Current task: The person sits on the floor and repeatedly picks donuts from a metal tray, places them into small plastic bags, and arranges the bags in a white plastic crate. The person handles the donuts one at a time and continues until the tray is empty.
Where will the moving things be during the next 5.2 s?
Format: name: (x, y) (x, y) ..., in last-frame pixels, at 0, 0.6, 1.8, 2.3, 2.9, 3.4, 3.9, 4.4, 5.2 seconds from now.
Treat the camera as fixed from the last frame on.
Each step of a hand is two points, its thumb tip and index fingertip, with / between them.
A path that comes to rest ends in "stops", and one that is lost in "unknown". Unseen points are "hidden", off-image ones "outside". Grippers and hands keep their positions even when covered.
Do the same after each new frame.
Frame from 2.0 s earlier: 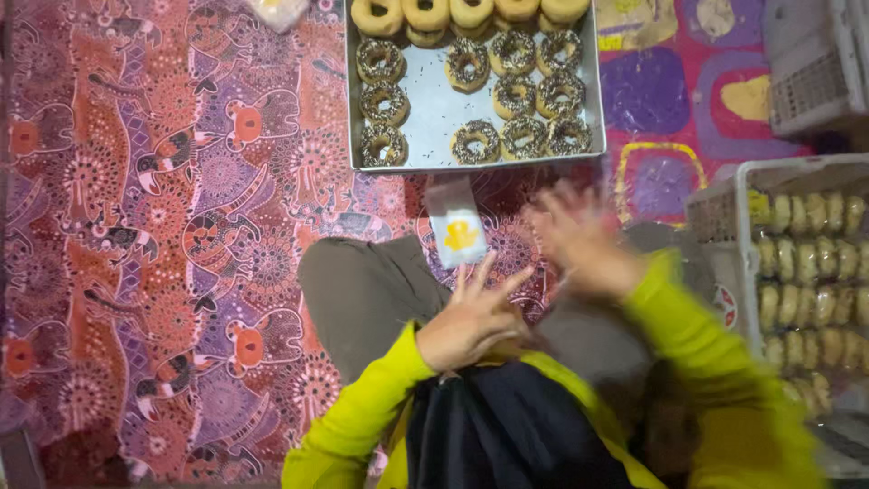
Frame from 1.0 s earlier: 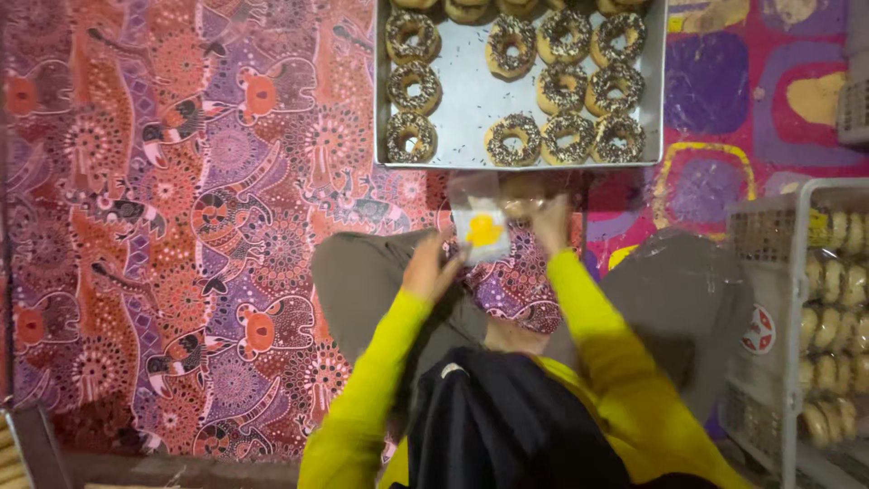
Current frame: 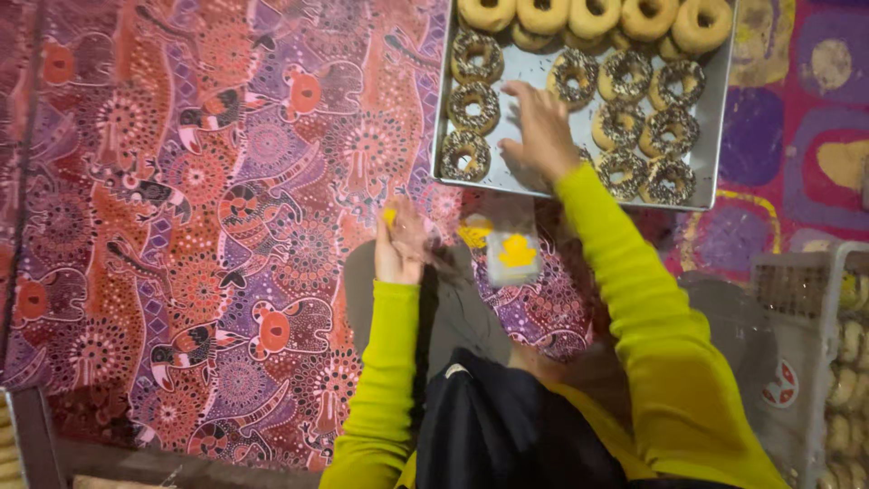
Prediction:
chocolate sprinkle donut: (472, 109) (514, 243) (567, 303) (576, 402) (443, 275) (583, 222) (583, 221) hidden hidden
chocolate sprinkle donut: (464, 156) (464, 156) (464, 156) (464, 156) (464, 156) (464, 156) (464, 156) (464, 156) (520, 264)
clear bag with yellow logo: (414, 234) (473, 224) (552, 292) (586, 388) (447, 281) (582, 222) (582, 221) hidden hidden
clear bag with yellow logo: hidden hidden hidden (512, 249) (512, 249) (512, 249) (512, 249) (510, 262) (448, 237)
left hand: (381, 218)/(404, 200) (435, 215)/(455, 197) (541, 267)/(530, 240) (577, 391)/(591, 370) (418, 320)/(419, 318) (478, 241)/(468, 219) (498, 256)/(475, 223) (501, 246)/(468, 204) (419, 232)/(433, 210)
right hand: (495, 159)/(492, 105) (528, 267)/(599, 195) (598, 290)/(590, 277) (612, 376)/(613, 324) (474, 305)/(473, 302) (583, 221)/(591, 219) (567, 218)/(574, 215) (493, 244)/(494, 215) (518, 275)/(571, 179)

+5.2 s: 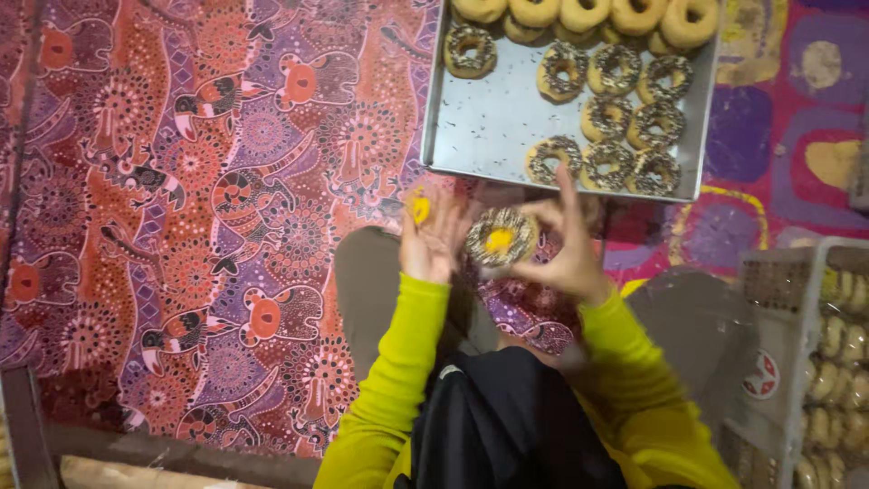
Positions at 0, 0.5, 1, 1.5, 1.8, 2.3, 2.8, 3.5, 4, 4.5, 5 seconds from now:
bagged sprinkle donut: hidden hidden hidden hidden hidden (564, 211) (689, 348) (834, 401) (815, 400) hidden hidden
chocolate sprinkle donut: hidden hidden hidden hidden hidden (575, 212) (740, 337) (845, 399) (824, 396) hidden hidden
chocolate sprinkle donut: (501, 239) (491, 230) (574, 344) (544, 361) (418, 259) (571, 211) (740, 319) (828, 391) (802, 395) hidden hidden
clear bag with yellow logo: (434, 217) (500, 242) (572, 348) (545, 364) (425, 263) (572, 211) (739, 319) hidden hidden hidden hidden
left hand: (406, 211)/(420, 191) (499, 233)/(502, 215) (559, 316)/(573, 318) (538, 325)/(553, 322) (398, 303)/(397, 303) (557, 225)/(541, 215) (664, 363)/(682, 333) (533, 307)/(536, 287) (525, 296)/(524, 278) (463, 238)/(459, 232) (486, 225)/(457, 199)
right hand: (499, 250)/(550, 153) (547, 270)/(574, 236) (592, 326)/(583, 299) (541, 342)/(538, 330) (453, 285)/(450, 278) (572, 214)/(571, 216) (767, 356)/(750, 314) (800, 406)/(811, 396) (821, 388)/(822, 389) (705, 281)/(695, 269) (504, 224)/(521, 205)

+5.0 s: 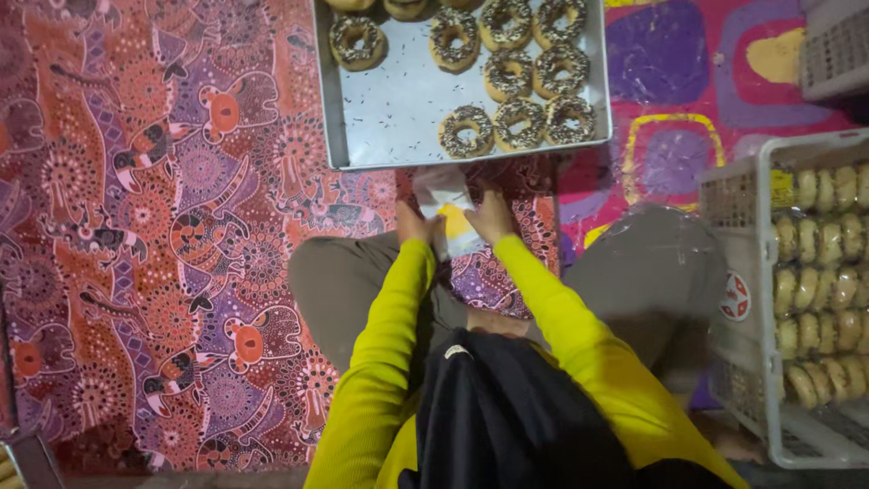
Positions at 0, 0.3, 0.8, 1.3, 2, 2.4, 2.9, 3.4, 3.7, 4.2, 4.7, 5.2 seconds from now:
chocolate sprinkle donut: (561, 72) (561, 72) (561, 72) (561, 72) (558, 70) (526, 142) (462, 235) (490, 279) (510, 347) (437, 319) (460, 221) (520, 184)
clear bag with yellow logo: (451, 215) (451, 215) (451, 215) (446, 222) (366, 241) (401, 200) (425, 218) (487, 272) (515, 335) (436, 317) (457, 222) (522, 180)
left hand: (441, 213)/(407, 193) (439, 230)/(414, 196) (442, 223)/(418, 194) (431, 209)/(400, 187) (333, 233)/(354, 213) (362, 198)/(387, 175) (441, 212)/(411, 189) (471, 246)/(478, 229) (502, 328)/(517, 311) (397, 293)/(407, 290) (423, 278)/(406, 251) (445, 226)/(423, 176)
right hand: (454, 208)/(468, 185) (512, 178)/(521, 174) (461, 244)/(475, 201) (435, 194)/(429, 166) (539, 96)/(582, 38) (517, 175)/(567, 78) (466, 265)/(525, 175) (501, 243)/(496, 224) (543, 291)/(531, 272) (443, 273)/(434, 273) (472, 227)/(481, 209) (442, 188)/(443, 164)

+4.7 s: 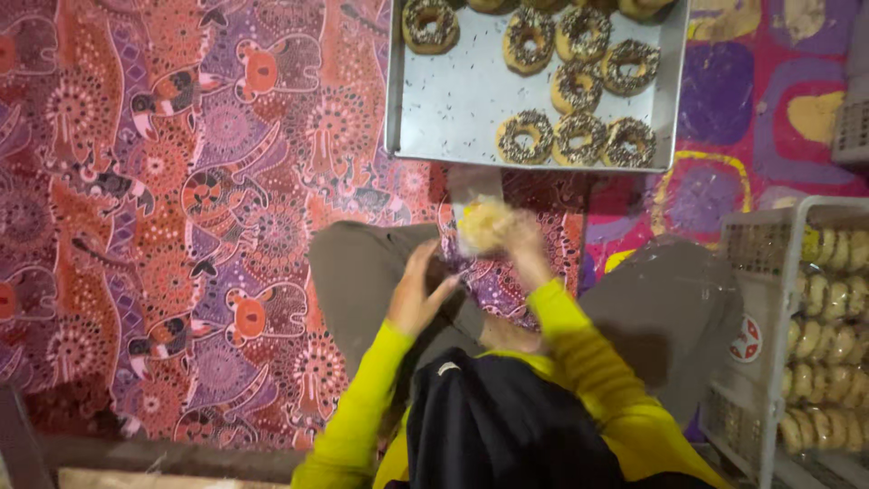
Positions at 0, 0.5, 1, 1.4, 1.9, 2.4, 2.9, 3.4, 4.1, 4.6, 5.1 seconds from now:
chocolate sprinkle donut: (486, 227) (549, 198) (549, 198) (549, 198) (549, 198) (549, 198) (549, 198) (549, 198) (549, 198) hidden hidden
chocolate sprinkle donut: (429, 24) (429, 24) (429, 24) (476, 159) (544, 234) (493, 222) (557, 351) (508, 359) (518, 209) hidden hidden
clear bag with yellow logo: (483, 227) (551, 195) (551, 195) (551, 195) (551, 195) (551, 195) (551, 195) (551, 195) hidden hidden hidden
clear bag with yellow logo: (478, 223) (477, 222) (347, 207) (396, 185) (470, 215) (503, 241) (566, 366) (512, 366) (520, 210) hidden hidden
clear bag with yellow logo: hidden hidden (484, 226) (484, 226) (484, 226) (484, 226) (484, 226) (484, 226) (484, 226) (479, 234) (392, 206)
left hand: (445, 279)/(430, 249) (464, 229)/(448, 176) (327, 189)/(343, 177) (361, 180)/(384, 160) (447, 206)/(461, 184) (508, 227)/(507, 205) (546, 324)/(553, 306) (492, 312)/(502, 302) (457, 273)/(442, 240) (467, 236)/(449, 190) (362, 194)/(385, 180)
right hand: (496, 234)/(506, 218) (466, 191)/(471, 167) (415, 119)/(443, 61) (461, 171)/(532, 74) (541, 264)/(655, 201) (553, 272)/(584, 242) (568, 321)/(567, 298) (502, 330)/(500, 312) (521, 218)/(531, 208) (454, 205)/(458, 186) (498, 109)/(525, 61)

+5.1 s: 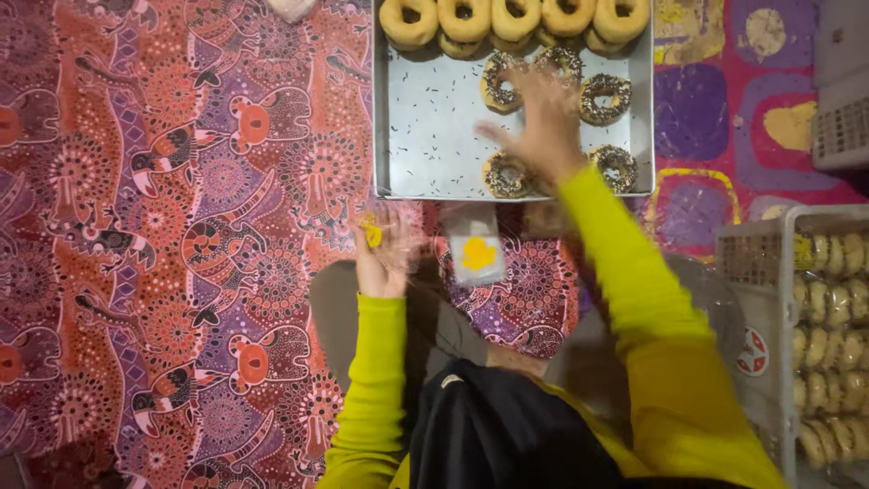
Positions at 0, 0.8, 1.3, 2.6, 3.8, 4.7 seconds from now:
chocolate sprinkle donut: (504, 84) (483, 246) (521, 285) (540, 400) (554, 223) hidden
chocolate sprinkle donut: (508, 175) (508, 175) (508, 175) (508, 175) (508, 175) (533, 187)
clear bag with yellow logo: (387, 238) (434, 228) (485, 269) (543, 407) (554, 223) hidden
clear bag with yellow logo: (475, 249) (475, 249) (475, 249) (475, 249) (478, 263) (446, 233)
left hand: (358, 228)/(380, 212) (407, 225)/(424, 204) (487, 257)/(470, 225) (523, 357)/(551, 338) (468, 274)/(443, 224) (413, 229)/(431, 207)
right hand: (481, 141)/(503, 95) (501, 281)/(557, 196) (522, 310)/(599, 228) (535, 372)/(526, 350) (458, 241)/(470, 235) (542, 227)/(563, 138)

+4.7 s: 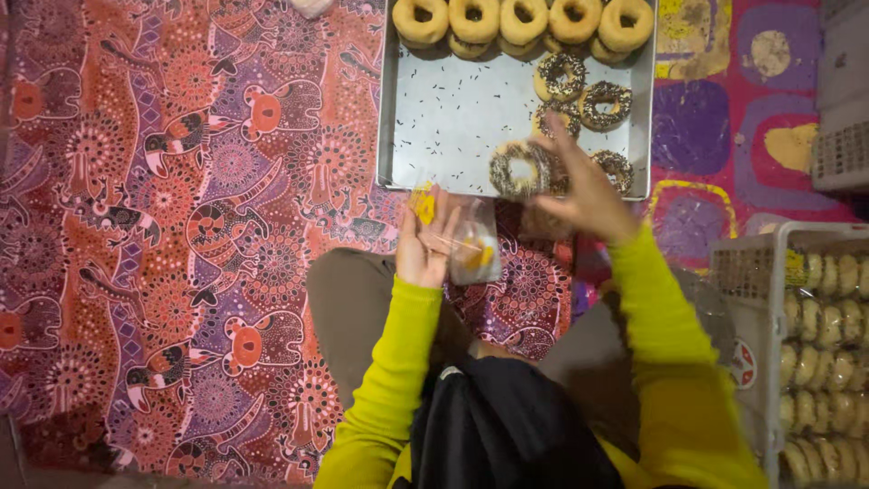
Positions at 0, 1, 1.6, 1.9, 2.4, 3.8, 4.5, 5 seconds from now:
chocolate sprinkle donut: (520, 171) (500, 259) (515, 320) (520, 377) (470, 329) (752, 295) (781, 303) (781, 303)
clear bag with yellow logo: (437, 217) (486, 256) (518, 318) (532, 378) (474, 330) (755, 295) (781, 303) (781, 303)
left hand: (405, 212)/(423, 192) (476, 241)/(477, 218) (495, 290)/(506, 273) (522, 378)/(532, 369) (431, 306)/(436, 305) (489, 206)/(469, 194) (531, 269)/(545, 293) (422, 232)/(419, 230)
right hand: (527, 209)/(548, 120) (513, 300)/(589, 230) (536, 289)/(526, 268) (555, 347)/(547, 328) (477, 301)/(467, 298) (751, 282)/(750, 279) (842, 369)/(834, 345) (535, 241)/(532, 236)

